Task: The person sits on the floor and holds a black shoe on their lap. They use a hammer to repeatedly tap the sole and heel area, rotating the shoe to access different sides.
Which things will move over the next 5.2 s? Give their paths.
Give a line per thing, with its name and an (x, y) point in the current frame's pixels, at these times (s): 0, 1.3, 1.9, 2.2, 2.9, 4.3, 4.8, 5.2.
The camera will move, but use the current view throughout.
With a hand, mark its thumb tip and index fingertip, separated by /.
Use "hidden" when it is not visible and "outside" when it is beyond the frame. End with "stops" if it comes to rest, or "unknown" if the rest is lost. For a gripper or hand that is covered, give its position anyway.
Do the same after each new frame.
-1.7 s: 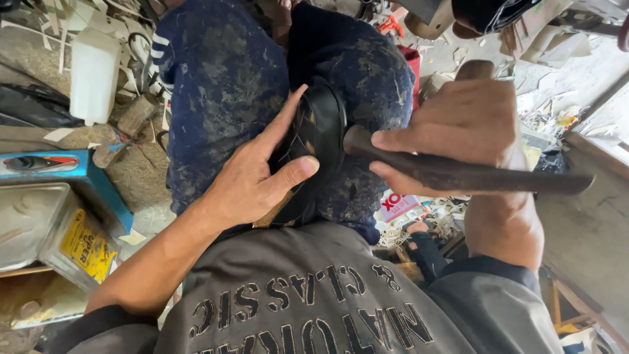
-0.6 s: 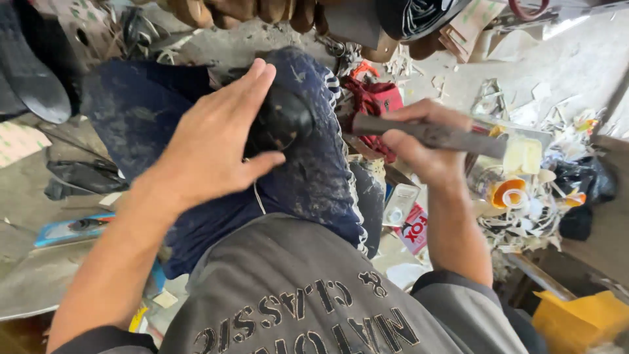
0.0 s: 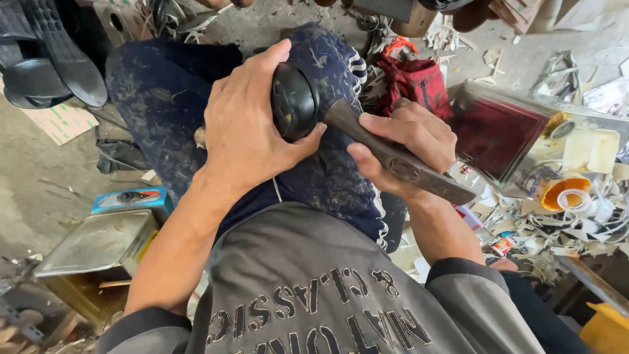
black shoe on wooden last: (275, 106) (255, 114) (258, 112) (255, 112) (257, 115) (263, 106) (266, 108) (260, 113)
cobbler's hammer: (401, 159) (410, 185) (405, 178) (413, 165) (469, 119) (404, 171) (393, 175) (434, 109)
left hand: (319, 125)/(285, 46) (344, 135)/(317, 76) (338, 132)/(316, 71) (345, 135)/(313, 77) (211, 140)/(233, 117) (240, 93)/(221, 72) (246, 96)/(216, 73) (254, 121)/(240, 100)
right hand: (357, 147)/(366, 123) (355, 179)/(360, 153) (358, 165)/(368, 143) (354, 159)/(359, 138) (416, 107)/(421, 92) (340, 176)/(345, 154) (328, 167)/(339, 153) (413, 125)/(409, 121)

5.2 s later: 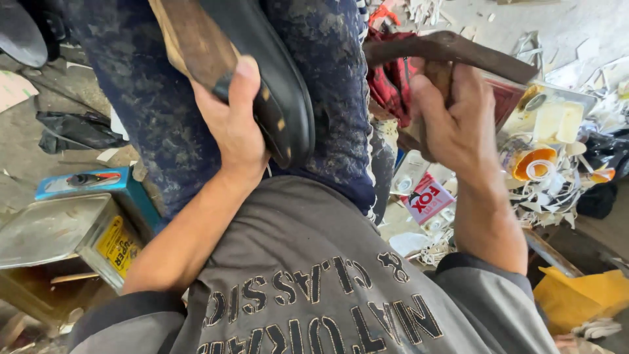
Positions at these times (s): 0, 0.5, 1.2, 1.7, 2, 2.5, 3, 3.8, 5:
black shoe on wooden last: (246, 64) (250, 101) (248, 104) (250, 108) (246, 105) (252, 98) (250, 97) (261, 100) (261, 100)
cobbler's hammer: (444, 57) (596, 132) (347, 80) outside outside (364, 96) (363, 113) (376, 98) (372, 83)
black rubber sole: (20, 29) (20, 29) (20, 29) (20, 29) (20, 29) (20, 29) (20, 29) outside (86, 283)
left hand: (244, 66)/(224, 44) (274, 122)/(252, 91) (273, 123)/(256, 94) (271, 130)/(269, 128) (271, 131)/(267, 119) (272, 126)/(254, 95) (269, 122)/(249, 88) outside (64, 296)/(94, 276)
right hand: (421, 75)/(414, 73) (566, 156)/(607, 90) (318, 95)/(324, 113) (297, 21)/(319, 42) outside (335, 101)/(334, 146) (341, 124)/(338, 140) (381, 100)/(374, 108) (370, 85)/(374, 90)

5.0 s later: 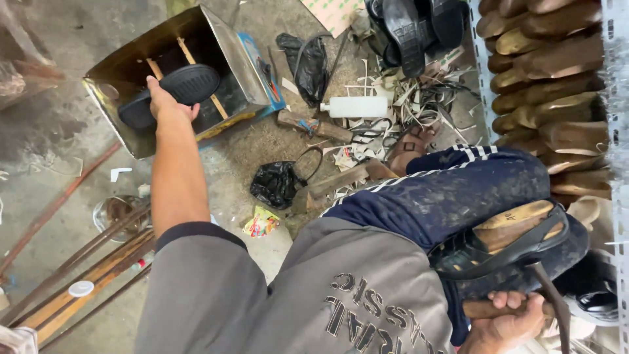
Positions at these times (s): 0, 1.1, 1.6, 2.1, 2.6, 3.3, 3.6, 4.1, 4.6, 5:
black shoe on wooden last: (501, 239) (501, 245) (493, 240) (493, 238) (486, 234) (489, 234) (526, 213) (503, 225) (511, 227) (517, 225)
cobbler's hammer: (536, 300) (533, 334) outside (549, 301) (564, 324) (537, 336) outside (626, 322) (607, 300) outside
black rubber sole: (169, 95) (233, 110) stops
left hand: (147, 76)/(162, 94) (490, 275)/(510, 221) (502, 259)/(511, 238) (499, 253)/(506, 238) (489, 252)/(497, 234) (489, 251)/(499, 233) (518, 252)/(539, 233) (508, 253)/(516, 229) (518, 249)/(521, 231) (520, 243)/(523, 223)
right hand: (539, 301)/(526, 301) (518, 322)/(506, 323) (546, 304)/(531, 310) (542, 286)/(538, 291) (613, 344)/(569, 337) (529, 327)/(501, 331) outside (610, 298)/(600, 312) (591, 293)/(603, 291) outside

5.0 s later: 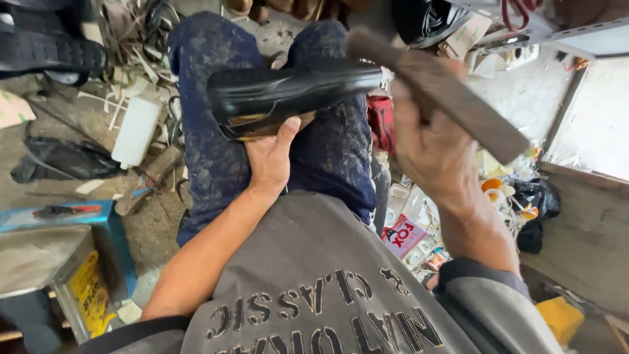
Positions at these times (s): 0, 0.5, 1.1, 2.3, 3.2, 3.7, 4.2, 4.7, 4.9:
black shoe on wooden last: (287, 96) (285, 98) (278, 97) (289, 89) (289, 94) (334, 134) (341, 135) (345, 131) (345, 131)
cobbler's hammer: (430, 87) (464, 105) (395, 105) (424, 101) (495, 104) (445, 119) (430, 106) (458, 98) (504, 82)
left hand: (296, 118)/(281, 96) (294, 122)/(274, 99) (344, 109)/(316, 83) (351, 105)/(320, 73) (349, 108)/(318, 78) (360, 143)/(343, 107) (378, 134)/(357, 115) stops
right hand: (399, 86)/(408, 68) (434, 102)/(422, 114) (377, 110)/(384, 97) (405, 105)/(404, 101) (477, 102)/(488, 86) (427, 122)/(420, 137) (409, 119)/(421, 134) (434, 108)/(422, 113) (495, 83)/(483, 102)

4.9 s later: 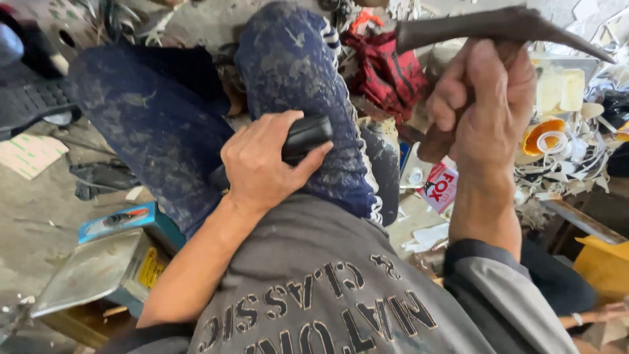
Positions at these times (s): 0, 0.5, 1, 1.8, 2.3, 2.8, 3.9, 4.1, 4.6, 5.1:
black shoe on wooden last: (287, 146) (285, 140) (261, 139) (261, 139) (254, 135) (256, 147) (254, 149) (252, 147) (240, 112) (239, 106)
cobbler's hammer: (496, 39) (456, 40) (408, 18) (413, 38) (394, 83) (317, 61) (369, 109) (330, 145) (324, 69) (321, 100)
left hand: (328, 139)/(300, 117) (326, 140)/(298, 108) (265, 98)/(262, 86) (266, 99)/(260, 93) (263, 169)/(221, 121) (267, 176)/(222, 127) (260, 176)/(216, 129) (256, 171)/(214, 125) (229, 143)/(208, 103) (228, 138)/(213, 104)
right hand: (481, 45)/(465, 76) (449, 51)/(447, 80) (392, 29)/(374, 53) (411, 46)/(391, 99) (381, 88)/(371, 99) (394, 8)/(370, 3) (293, 121)/(324, 99) (310, 132)/(330, 145) (296, 83)/(319, 97) (289, 115)/(316, 138)

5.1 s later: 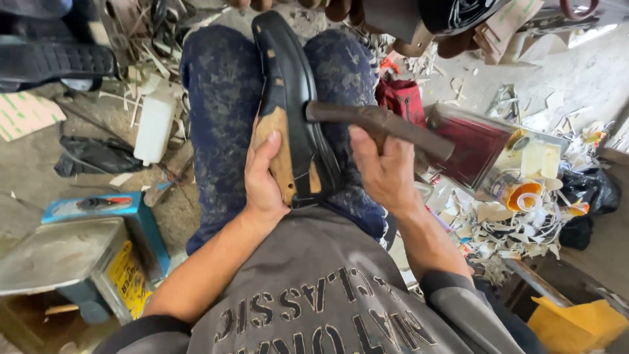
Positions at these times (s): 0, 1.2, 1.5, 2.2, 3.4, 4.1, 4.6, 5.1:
black shoe on wooden last: (293, 113) (296, 117) (291, 110) (292, 105) (314, 146) (313, 130) (300, 137) (300, 128)
cobbler's hammer: (378, 123) (413, 131) (384, 150) (421, 171) (442, 116) (386, 177) (480, 102) (429, 82)
left hand: (279, 139)/(267, 106) (274, 126)/(263, 92) (276, 123)/(252, 89) (264, 94)/(279, 81) (324, 170)/(309, 137) (324, 148)/(308, 117) (300, 105)/(284, 73) (297, 99)/(280, 68)
right hand: (348, 130)/(362, 155) (391, 135)/(385, 158) (364, 162)/(366, 145) (388, 190)/(385, 207) (378, 147)/(400, 163) (363, 174)/(375, 172) (460, 103)/(424, 113) (399, 81)/(383, 122)

